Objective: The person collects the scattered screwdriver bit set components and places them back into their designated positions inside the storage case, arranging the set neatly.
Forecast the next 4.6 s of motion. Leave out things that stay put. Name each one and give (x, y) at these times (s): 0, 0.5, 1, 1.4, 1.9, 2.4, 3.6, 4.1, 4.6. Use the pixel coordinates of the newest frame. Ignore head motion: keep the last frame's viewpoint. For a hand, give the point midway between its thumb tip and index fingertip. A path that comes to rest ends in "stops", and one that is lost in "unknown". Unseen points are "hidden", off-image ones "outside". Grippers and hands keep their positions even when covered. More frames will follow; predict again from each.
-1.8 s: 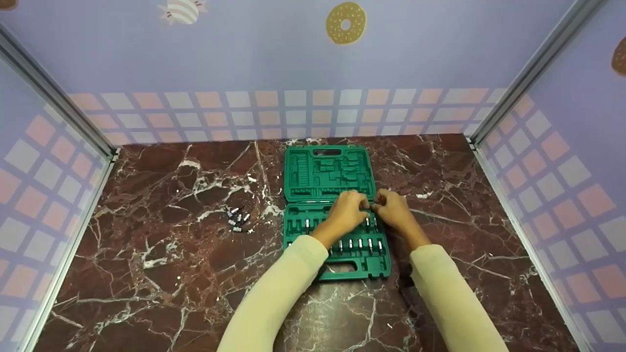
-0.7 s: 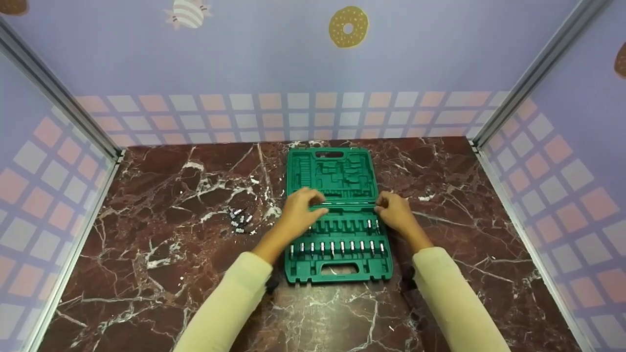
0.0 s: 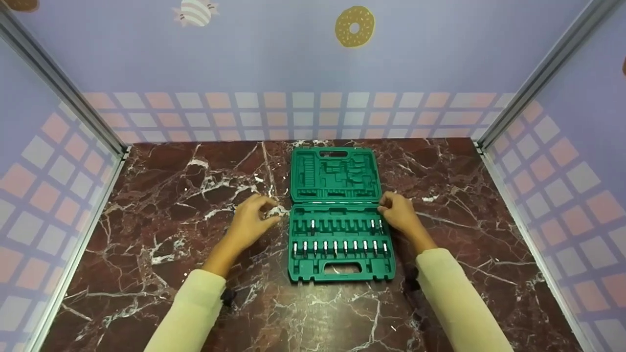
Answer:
silver socket bit with black tip: (243, 228) (243, 228) (243, 228) (242, 228) (242, 229) (244, 228) (287, 215) (314, 212) (342, 214)
left hand: (276, 209) (253, 220) (246, 226) (243, 226) (243, 227) (244, 224) (287, 212) (313, 207) (341, 209)

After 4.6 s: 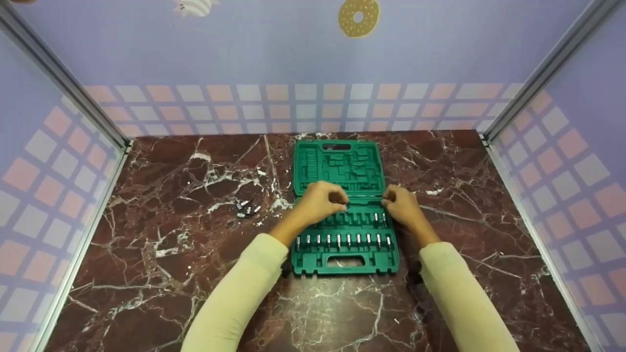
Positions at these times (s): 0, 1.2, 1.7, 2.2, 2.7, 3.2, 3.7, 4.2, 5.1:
silver socket bit with black tip: (345, 207) (369, 215) stops
left hand: (344, 202) (369, 212) (367, 208) (365, 206) (366, 206) (360, 203) (336, 196) (295, 191) (248, 209)

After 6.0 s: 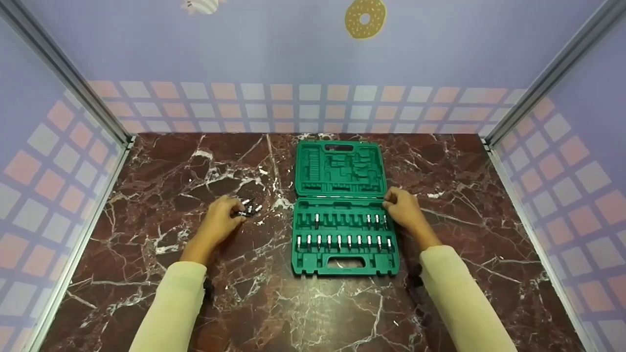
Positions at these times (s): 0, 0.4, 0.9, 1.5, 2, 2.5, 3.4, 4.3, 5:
silver socket bit with black tip: (242, 213) (241, 215) (244, 214) (262, 213) (287, 207) (310, 209) (355, 212) (360, 219) (360, 219)
left hand: (241, 212) (241, 213) (244, 211) (262, 209) (283, 203) (309, 204) (354, 209) (361, 211) (360, 209)

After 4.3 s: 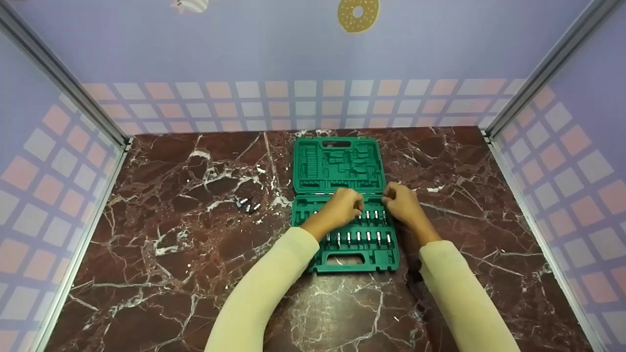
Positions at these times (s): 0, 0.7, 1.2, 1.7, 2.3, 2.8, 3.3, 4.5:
left hand: (359, 207) (359, 205) (359, 204) (357, 205) (342, 200) (312, 203) (279, 202) (239, 199)

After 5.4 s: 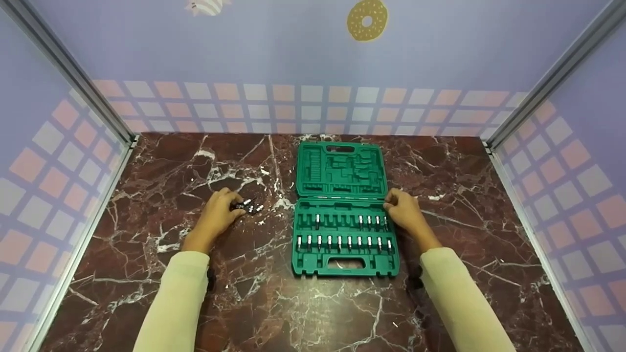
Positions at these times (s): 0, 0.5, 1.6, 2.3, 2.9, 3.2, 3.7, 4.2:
silver socket bit with black tip: (240, 206) (240, 207) (252, 202) (287, 204) (315, 205) (326, 206) (345, 209) (352, 215)
left hand: (241, 203) (239, 205) (250, 200) (284, 201) (314, 204) (326, 205) (344, 207) (351, 210)

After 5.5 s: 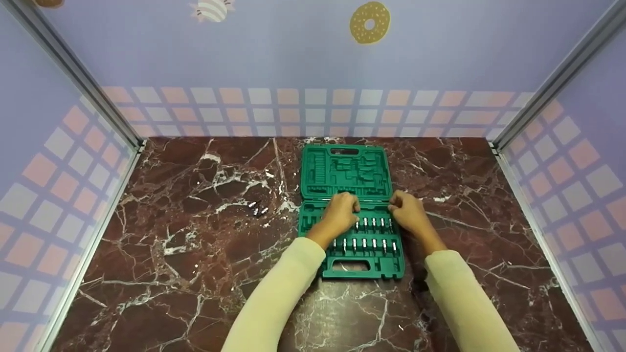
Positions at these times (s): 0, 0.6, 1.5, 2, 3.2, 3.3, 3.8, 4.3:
left hand: (355, 212) (356, 210) (320, 194) (287, 191) (249, 198) stops

